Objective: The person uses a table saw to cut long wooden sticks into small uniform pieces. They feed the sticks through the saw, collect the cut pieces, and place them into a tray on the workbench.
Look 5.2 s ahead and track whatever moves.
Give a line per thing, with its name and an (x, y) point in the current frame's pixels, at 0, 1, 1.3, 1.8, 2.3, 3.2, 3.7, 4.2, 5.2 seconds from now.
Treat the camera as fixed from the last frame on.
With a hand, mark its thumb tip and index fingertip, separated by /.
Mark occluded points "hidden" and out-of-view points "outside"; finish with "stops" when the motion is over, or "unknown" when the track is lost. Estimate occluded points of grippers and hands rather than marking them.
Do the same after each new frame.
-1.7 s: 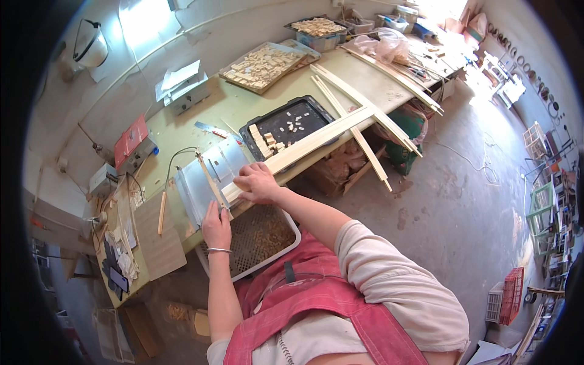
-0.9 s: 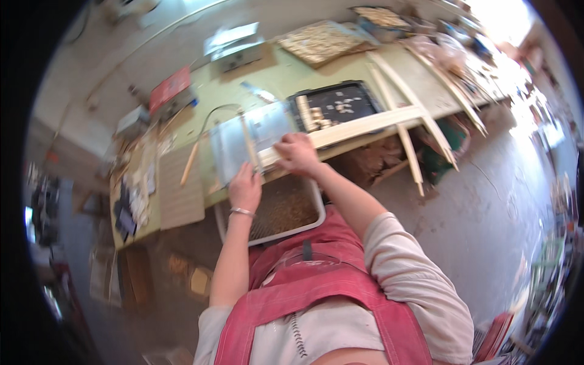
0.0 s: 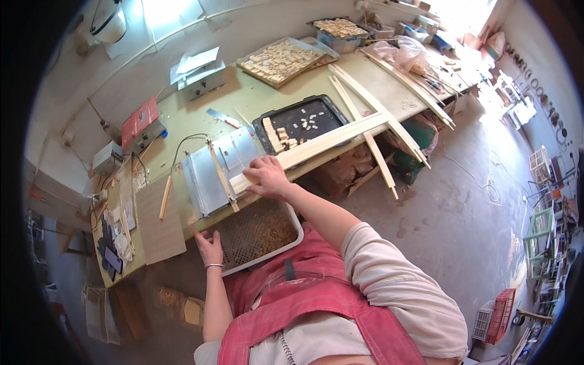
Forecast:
bundle of long wooden sticks: (312, 147) (314, 146) (310, 147) (306, 152) (309, 153) (308, 156) (306, 158) (304, 161) (298, 163)
left hand: (215, 233)/(191, 226) (220, 217)/(212, 217) (223, 216)/(216, 217) (233, 210)/(223, 199) (241, 199)/(231, 184) (240, 206)/(231, 186) (242, 208)/(232, 187) stops
right hand: (249, 190)/(245, 174) (249, 190)/(245, 174) (251, 188)/(247, 172) (253, 189)/(247, 173) (250, 193)/(246, 177) (250, 198)/(245, 180) (253, 201)/(246, 178) (319, 140)/(313, 138) (314, 142)/(311, 143)

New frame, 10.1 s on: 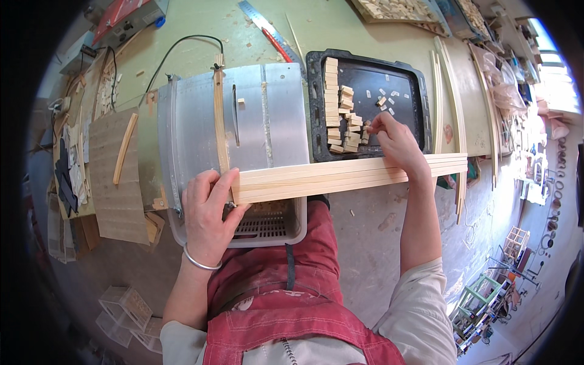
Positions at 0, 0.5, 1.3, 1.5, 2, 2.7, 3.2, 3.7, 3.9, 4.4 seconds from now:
bundle of long wooden sticks: (355, 173) (355, 173) (356, 174) (355, 174) (355, 175) (369, 170) stops
right hand: (383, 131)/(376, 127) (383, 131)/(376, 127) (383, 131)/(378, 127) (385, 127)/(379, 122) (359, 128)/(354, 119) (274, 230)/(270, 206) (283, 206)/(278, 174) (281, 197)/(272, 165) (282, 194)/(275, 161) (279, 186)/(272, 158)

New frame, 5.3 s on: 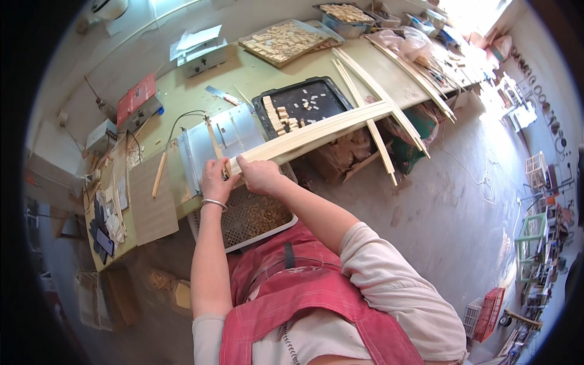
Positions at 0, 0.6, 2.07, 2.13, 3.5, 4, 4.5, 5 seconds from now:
single thin wooden stick: (372, 122) (372, 122) (371, 119) (370, 118) (368, 112) (368, 111) (383, 106) (387, 105)
right hand: (249, 178)/(242, 158) (341, 187)/(338, 181) (380, 183)/(386, 169) (380, 183)/(385, 169) (397, 160)/(396, 163) (399, 160)/(394, 164) (404, 154)/(400, 157) (415, 146)/(414, 147)

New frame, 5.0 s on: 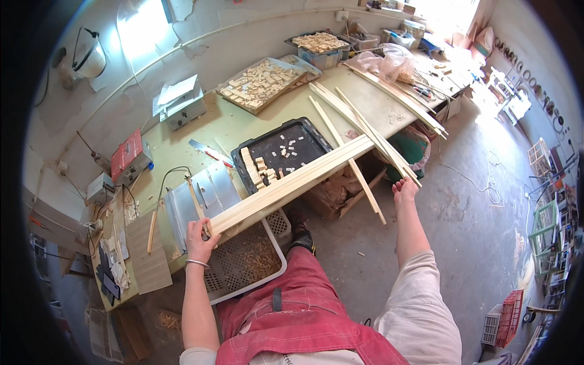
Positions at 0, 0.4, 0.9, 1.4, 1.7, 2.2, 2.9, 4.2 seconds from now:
single thin wooden stick: (374, 133) (373, 131) (371, 130) (368, 132) (366, 133) (356, 144) (356, 137) (359, 142)
right hand: (406, 175)/(405, 176) (408, 173)/(407, 173) (402, 171)/(401, 172) (401, 174)/(398, 172) (404, 182)/(401, 181) (407, 191)/(403, 191) (396, 180)/(393, 180) (287, 266)/(288, 264)

